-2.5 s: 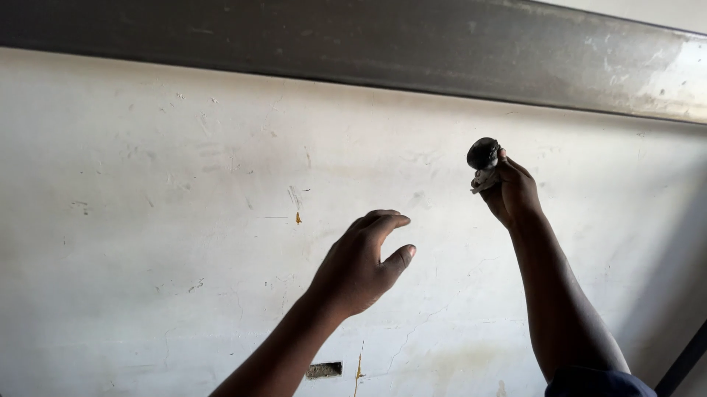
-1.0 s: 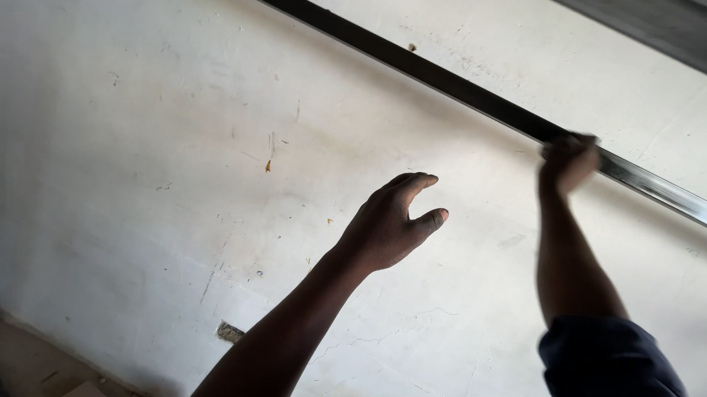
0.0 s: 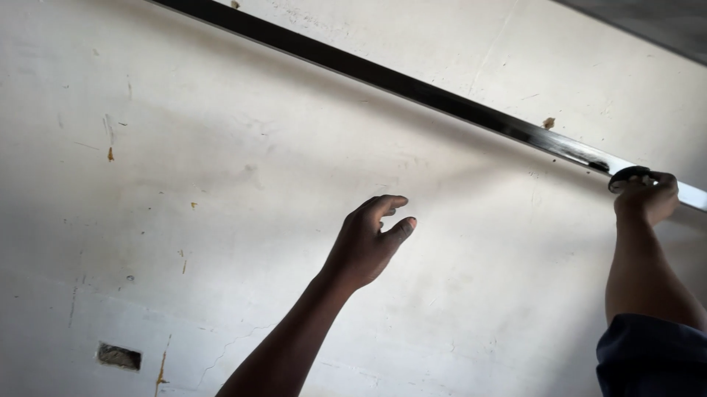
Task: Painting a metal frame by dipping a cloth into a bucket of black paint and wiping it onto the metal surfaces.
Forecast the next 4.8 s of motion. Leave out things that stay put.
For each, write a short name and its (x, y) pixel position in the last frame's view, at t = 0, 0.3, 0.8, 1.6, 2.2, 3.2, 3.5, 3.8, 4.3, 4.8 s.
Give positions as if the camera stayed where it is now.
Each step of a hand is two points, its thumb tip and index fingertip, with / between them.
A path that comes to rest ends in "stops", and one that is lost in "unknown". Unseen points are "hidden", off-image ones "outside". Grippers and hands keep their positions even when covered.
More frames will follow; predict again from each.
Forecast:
paint-soaked cloth: (631, 179) (553, 136) (366, 62) (674, 177) (426, 80) outside (321, 39) (361, 48) (213, 0) outside
left hand: (411, 221)/(404, 201) (398, 217)/(388, 198) (373, 204)/(362, 176) (508, 217)/(478, 187) (332, 190)/(314, 166) (15, 111)/(40, 102) (35, 115)/(61, 106) (45, 94)/(70, 88) outside/(11, 33) outside
right hand: (617, 176)/(629, 176) (557, 131)/(566, 135) (368, 68)/(372, 64) (688, 184)/(690, 178) (429, 87)/(435, 84) outside (317, 43)/(324, 42) (359, 50)/(368, 57) outside outside

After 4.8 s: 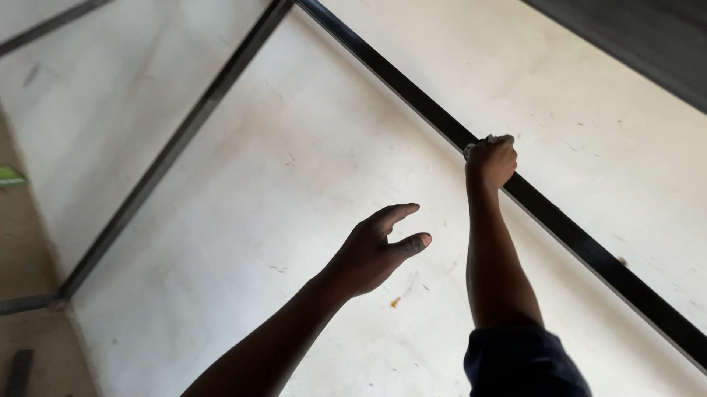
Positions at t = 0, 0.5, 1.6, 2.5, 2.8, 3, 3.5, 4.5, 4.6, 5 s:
paint-soaked cloth: (482, 144) (329, 159) outside outside outside outside outside outside outside outside
left hand: (425, 240)/(413, 210) (275, 221)/(275, 214) outside outside outside outside outside outside outside outside
right hand: (487, 144)/(493, 145) (329, 152)/(331, 151) outside outside outside outside outside outside outside outside

